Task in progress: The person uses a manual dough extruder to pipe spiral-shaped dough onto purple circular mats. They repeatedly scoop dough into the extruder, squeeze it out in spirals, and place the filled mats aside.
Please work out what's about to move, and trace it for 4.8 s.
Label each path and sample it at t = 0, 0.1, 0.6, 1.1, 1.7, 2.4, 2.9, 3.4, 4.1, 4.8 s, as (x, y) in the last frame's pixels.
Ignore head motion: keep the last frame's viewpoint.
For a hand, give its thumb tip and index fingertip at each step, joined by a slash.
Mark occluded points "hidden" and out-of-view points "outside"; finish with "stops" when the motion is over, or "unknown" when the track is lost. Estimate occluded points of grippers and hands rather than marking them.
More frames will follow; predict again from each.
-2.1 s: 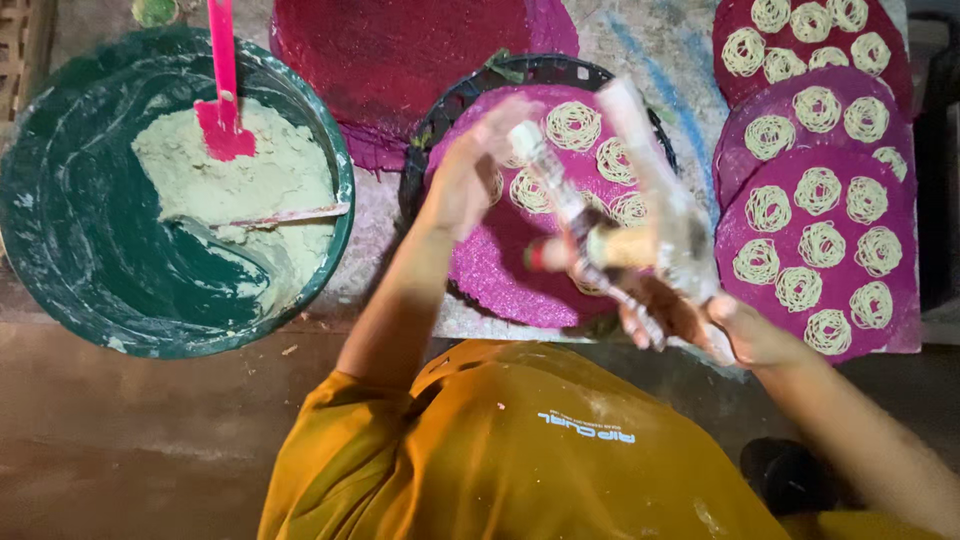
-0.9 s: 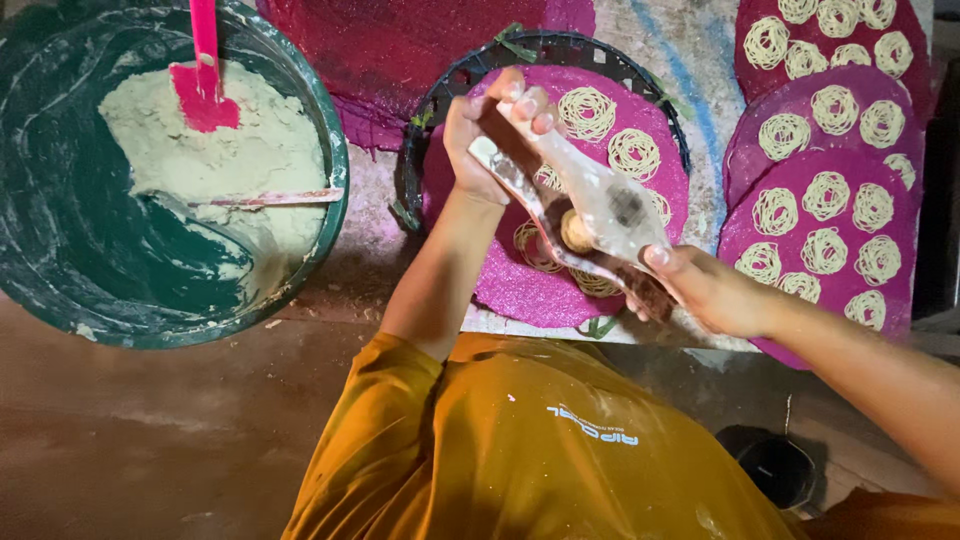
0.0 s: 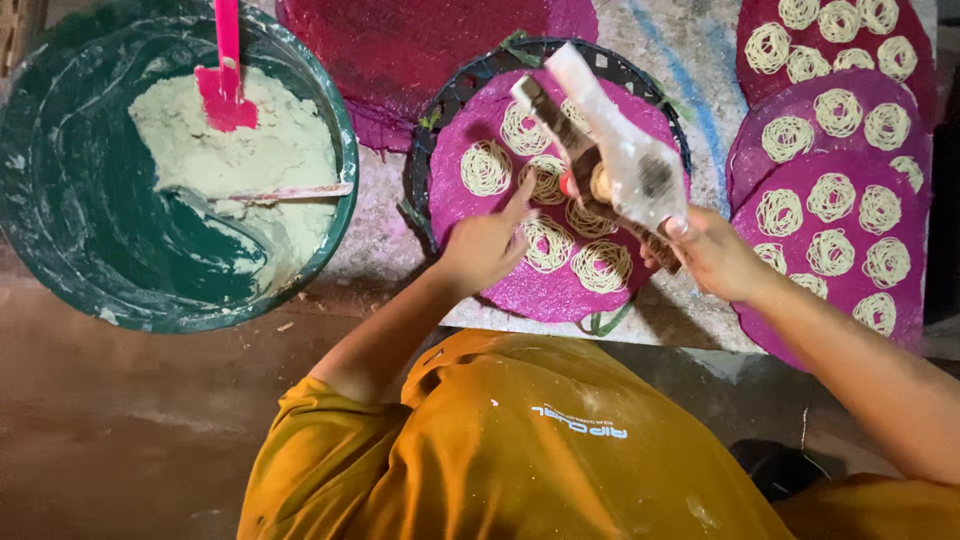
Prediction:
wooden dough extruder: (618, 172) (623, 170) (552, 192) (530, 169) (521, 148) (588, 139) (672, 169) (691, 135) (330, 3) (330, 3)
left hand: (520, 237)/(524, 171) (504, 249)/(517, 192) (383, 109)/(428, 117) (362, 98)/(396, 114) (366, 77)/(416, 76) (440, 251)/(424, 191) (421, 211)/(414, 166) (412, 245)/(405, 213) (411, 246)/(414, 210) (436, 180)/(418, 159)
right hand: (673, 224)/(646, 241) (687, 220)/(653, 235) (623, 201)/(611, 243) (582, 186)/(605, 219) (576, 174)/(586, 206) (643, 174)/(596, 180) (725, 226)/(655, 219) (685, 204)/(637, 192) (488, 47)/outside (663, 171)/(678, 148)

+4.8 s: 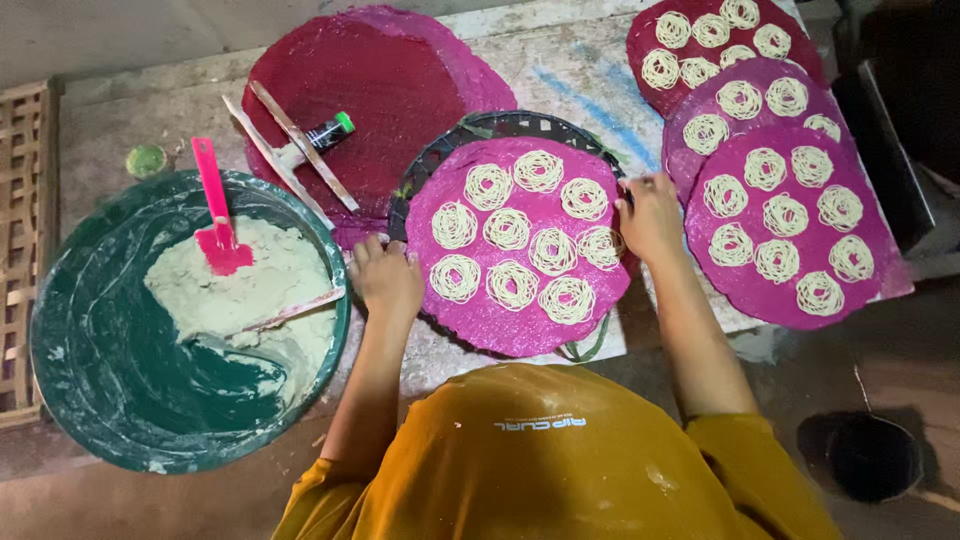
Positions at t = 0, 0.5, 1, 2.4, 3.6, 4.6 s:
bright magenta round mat: (519, 245) (521, 242) (542, 199) (638, 84) stops
dark red round mesh mat: (360, 108) (360, 108) (360, 108) (361, 101) (376, 107) (502, 226)
black round lattice tray: (514, 228) (514, 228) (514, 228) (537, 235) (516, 259) (501, 254)
left hand: (418, 259)/(398, 246) (414, 255)/(392, 243) (448, 202)/(440, 196) (464, 128)/(420, 96) (385, 24)/(382, 49) (556, 292)/(556, 283)
right hand: (609, 193)/(614, 170) (604, 173)/(610, 169) (652, 145)/(654, 136) (604, 252)/(616, 227) (599, 283)/(627, 254) (586, 288)/(602, 261)

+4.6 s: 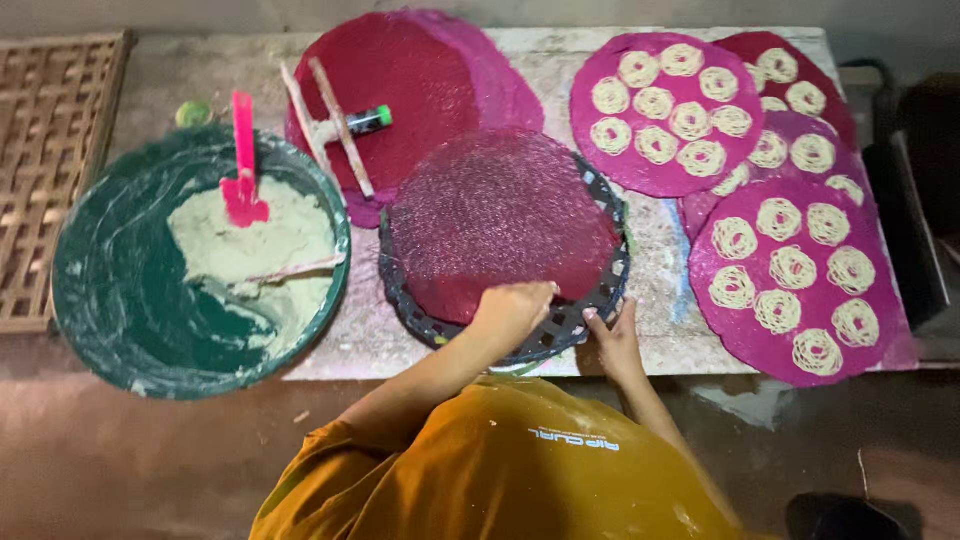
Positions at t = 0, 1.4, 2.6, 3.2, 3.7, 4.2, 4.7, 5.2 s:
wooden dough extruder: (330, 129) (395, 76) (469, 250) (476, 239) (506, 210) (438, 210) (424, 204) (432, 188)
dark red round mesh mat: (507, 228) (480, 251) stops
left hand: (550, 303)/(552, 294) (374, 326)/(379, 301) (338, 206)/(367, 223) (370, 209)/(425, 203) (445, 310)/(433, 264) (320, 173)/(345, 185) (320, 163)/(337, 179) (308, 171)/(362, 143)
right hand: (581, 304)/(602, 281) (435, 77)/(404, 101) (516, 261)/(537, 282) (521, 249)/(543, 270) (553, 227)/(550, 243) (490, 214)/(507, 229) (472, 208)/(490, 221) (478, 190)/(502, 211)

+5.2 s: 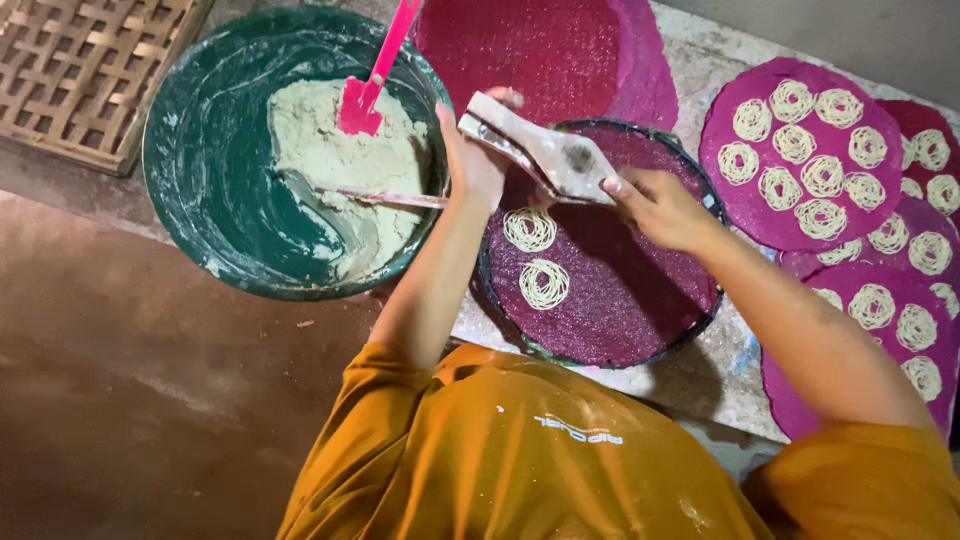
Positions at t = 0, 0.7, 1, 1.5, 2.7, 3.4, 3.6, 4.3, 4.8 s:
wooden dough extruder: (555, 159) (585, 124) (455, 261) (356, 406) (238, 207) (221, 199) (217, 176) (258, 177) (281, 177)
flat wooden dough stick: (393, 197) (393, 197) (393, 197) (393, 197) (373, 161) (392, 243) (381, 206) (286, 158) (322, 186)
left hand: (437, 98)/(504, 87) (510, 237)/(497, 171) (519, 270)/(535, 216) (362, 378)/(383, 352) (265, 208)/(232, 189) (251, 195)/(204, 167) (245, 185)/(193, 156) (293, 186)/(267, 160) (308, 194)/(286, 168)
right hand: (602, 178)/(611, 206) (619, 150)/(618, 182) (569, 313)/(561, 214) (481, 380)/(495, 360) (384, 173)/(388, 169) (399, 247)/(387, 243) (420, 206)/(415, 194) (349, 136)/(333, 138) (398, 192)/(382, 189)

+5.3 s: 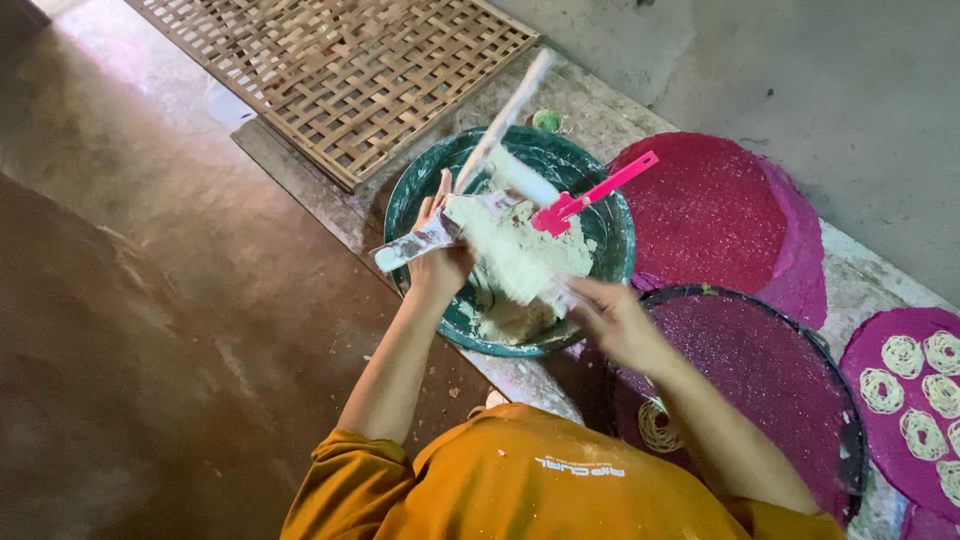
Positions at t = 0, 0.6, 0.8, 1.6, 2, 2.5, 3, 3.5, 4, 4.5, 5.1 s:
wooden dough extruder: (458, 210) (504, 237) (508, 268) (504, 272) (490, 262) (485, 252) (469, 233) (456, 204) (594, 265) (617, 457) (805, 481)
black round lattice tray: (738, 405) (738, 405) (738, 405) (738, 405) (738, 405) (738, 405) (738, 405) (738, 405) (738, 405) (738, 405) (716, 410)
flat wooden dough stick: (543, 285) (577, 265) (524, 279) (518, 283) (504, 274) (508, 269) (513, 255) (523, 289) (529, 297) (535, 306) (535, 306)
left hand: (484, 225)/(450, 171) (504, 276)/(490, 206) (526, 297)/(530, 262) (525, 306)/(526, 264) (507, 290)/(514, 250) (497, 280)/(495, 229) (481, 238)/(462, 206) (468, 221)/(425, 169) (534, 331)/(538, 313) (607, 429)/(603, 415) (725, 434)/(795, 405)
right hand: (569, 301)/(551, 282) (589, 271)/(580, 262) (554, 300)/(555, 290) (549, 307)/(542, 298) (541, 298)/(541, 287) (544, 284)/(542, 275) (528, 288)/(515, 256) (541, 297)/(524, 270) (671, 264)/(671, 173) (679, 518)/(666, 467) outside/(768, 511)

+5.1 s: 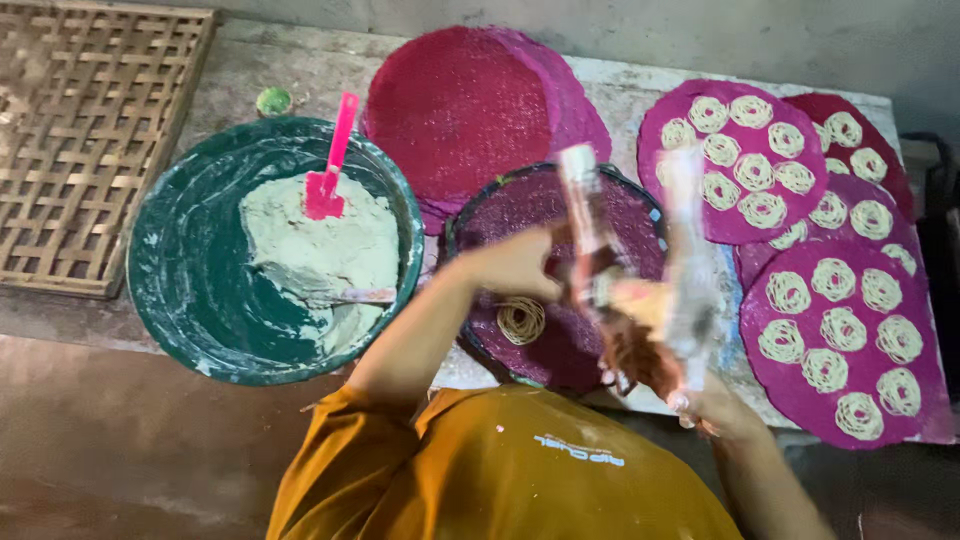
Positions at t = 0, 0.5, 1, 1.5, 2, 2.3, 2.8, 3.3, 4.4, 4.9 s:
wooden dough extruder: (642, 293) (719, 308) (625, 302) (604, 316) (573, 293) (573, 275) (583, 260) (598, 253) (552, 215) (549, 202)
dark red round mesh mat: (555, 285) (570, 272) (576, 257) stops
black round lattice tray: (558, 279) (572, 272) (579, 269) stops
left hand: (559, 301)/(598, 241) (489, 224)/(481, 221) (501, 318)/(454, 278) (500, 249)/(544, 207) (470, 221)/(493, 210) (468, 193)/(490, 191) (474, 173)/(513, 168) (516, 292)/(508, 255) (432, 149)/(456, 152) (435, 132)/(461, 129)
right hand: (673, 404)/(637, 329) (703, 411)/(662, 338) (668, 392)/(622, 350) (693, 349)/(631, 369) (644, 325)/(627, 372) (643, 315)/(648, 361) (642, 296)/(641, 332) (645, 294)/(626, 303) (601, 234)/(609, 269) (601, 223)/(599, 243)

